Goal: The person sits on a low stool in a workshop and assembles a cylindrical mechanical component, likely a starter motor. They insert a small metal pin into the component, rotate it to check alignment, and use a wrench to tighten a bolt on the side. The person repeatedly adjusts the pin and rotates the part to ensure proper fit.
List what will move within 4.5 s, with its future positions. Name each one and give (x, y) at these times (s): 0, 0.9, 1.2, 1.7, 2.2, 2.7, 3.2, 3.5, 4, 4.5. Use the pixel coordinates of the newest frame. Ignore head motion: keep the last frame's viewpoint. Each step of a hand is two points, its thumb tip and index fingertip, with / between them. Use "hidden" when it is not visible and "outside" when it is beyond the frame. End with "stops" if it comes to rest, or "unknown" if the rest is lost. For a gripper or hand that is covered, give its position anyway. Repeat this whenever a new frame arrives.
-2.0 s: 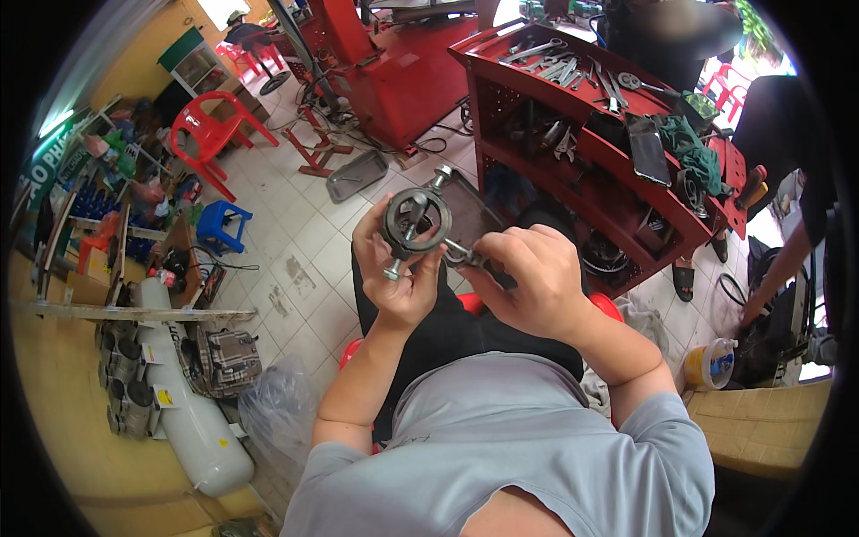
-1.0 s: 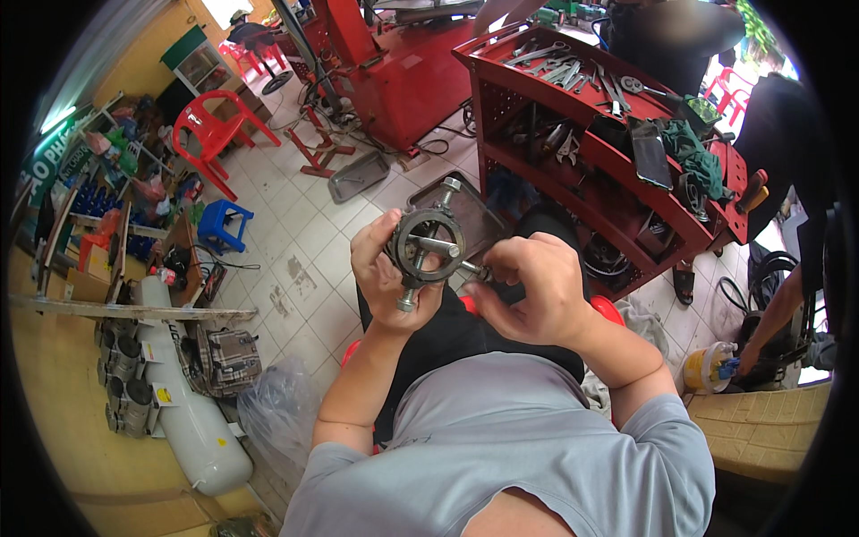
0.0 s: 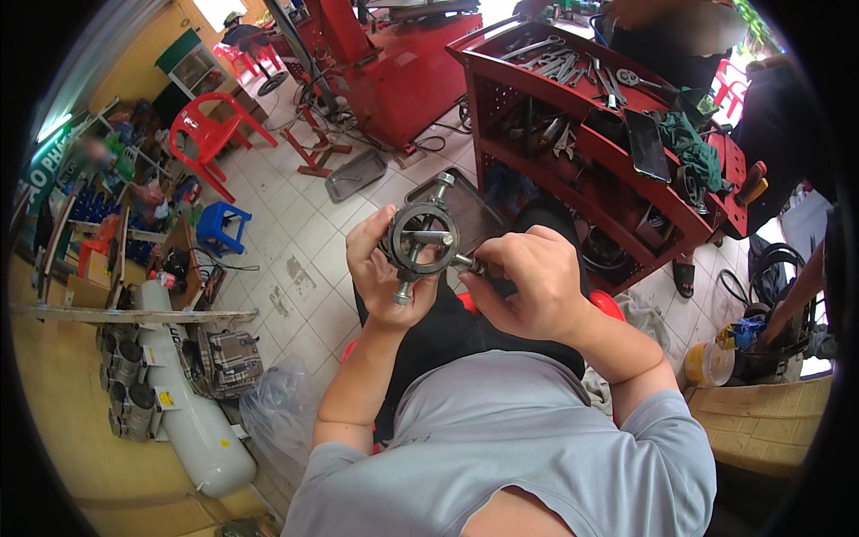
cylindrical metal component with side bolts and central shaft: (421, 240) (426, 236) (426, 233) (424, 227) stops

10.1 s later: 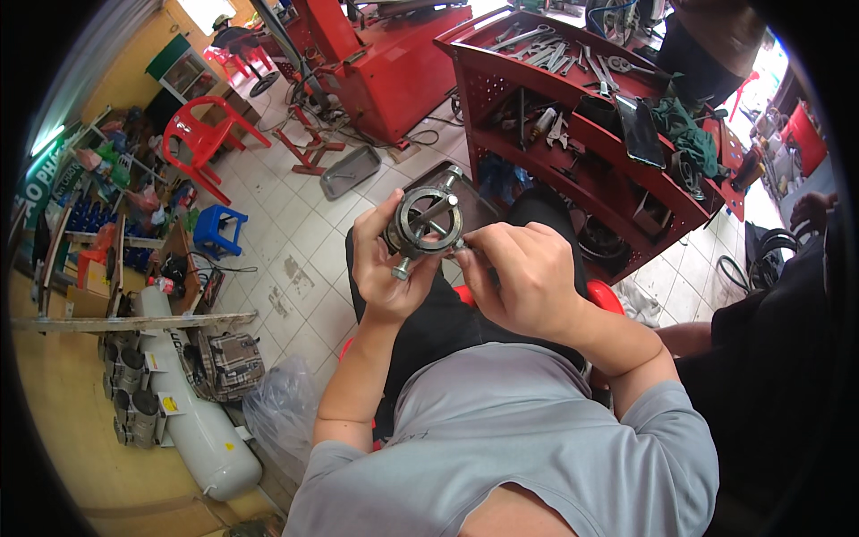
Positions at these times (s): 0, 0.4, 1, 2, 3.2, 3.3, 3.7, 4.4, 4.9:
cylindrical metal component with side bolts and central shaft: (427, 222) (429, 223) (425, 221) (399, 200) (436, 207) (436, 209) (440, 210) (441, 216) (430, 177)
left hand: (445, 244)/(437, 230) (447, 245)/(438, 233) (447, 241)/(439, 229) (423, 235)/(413, 224) (455, 231)/(444, 219) (454, 232)/(443, 219) (454, 232)/(442, 221) (462, 235)/(447, 223) (446, 195)/(437, 189)
right hand: (461, 261)/(482, 248) (460, 264)/(480, 246) (457, 259)/(481, 255) (445, 282)/(447, 237) (468, 230)/(475, 209) (466, 228)/(475, 208) (467, 224)/(475, 211) (469, 228)/(474, 218) (454, 183)/(459, 178)

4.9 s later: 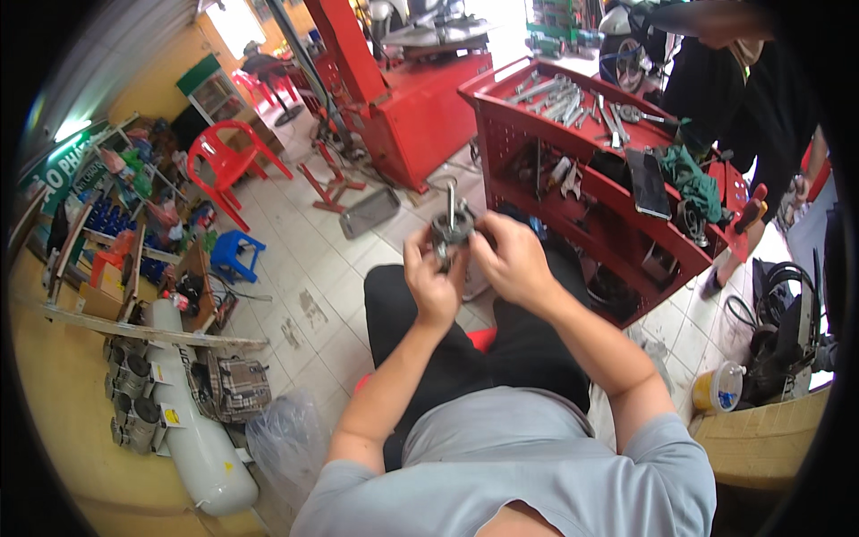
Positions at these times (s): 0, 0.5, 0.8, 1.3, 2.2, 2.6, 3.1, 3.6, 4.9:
cylindrical metal component with side bolts and central shaft: (452, 230) (451, 191) (474, 195) (480, 230) (456, 236) (471, 225) (489, 228) stops
left hand: (466, 247)/(458, 241) (456, 189)/(456, 193) (472, 199)/(468, 202) (482, 270)/(478, 272) (491, 296)/(489, 288) (461, 295)/(458, 295) (463, 292)/(463, 294) (466, 287)/(466, 287) (471, 304)/(471, 303)
right hand: (474, 237)/(479, 232) (449, 215)/(447, 199) (463, 208)/(459, 208) (468, 209)/(460, 214) (444, 227)/(444, 244) (457, 219)/(460, 226) (481, 219)/(482, 228) stops

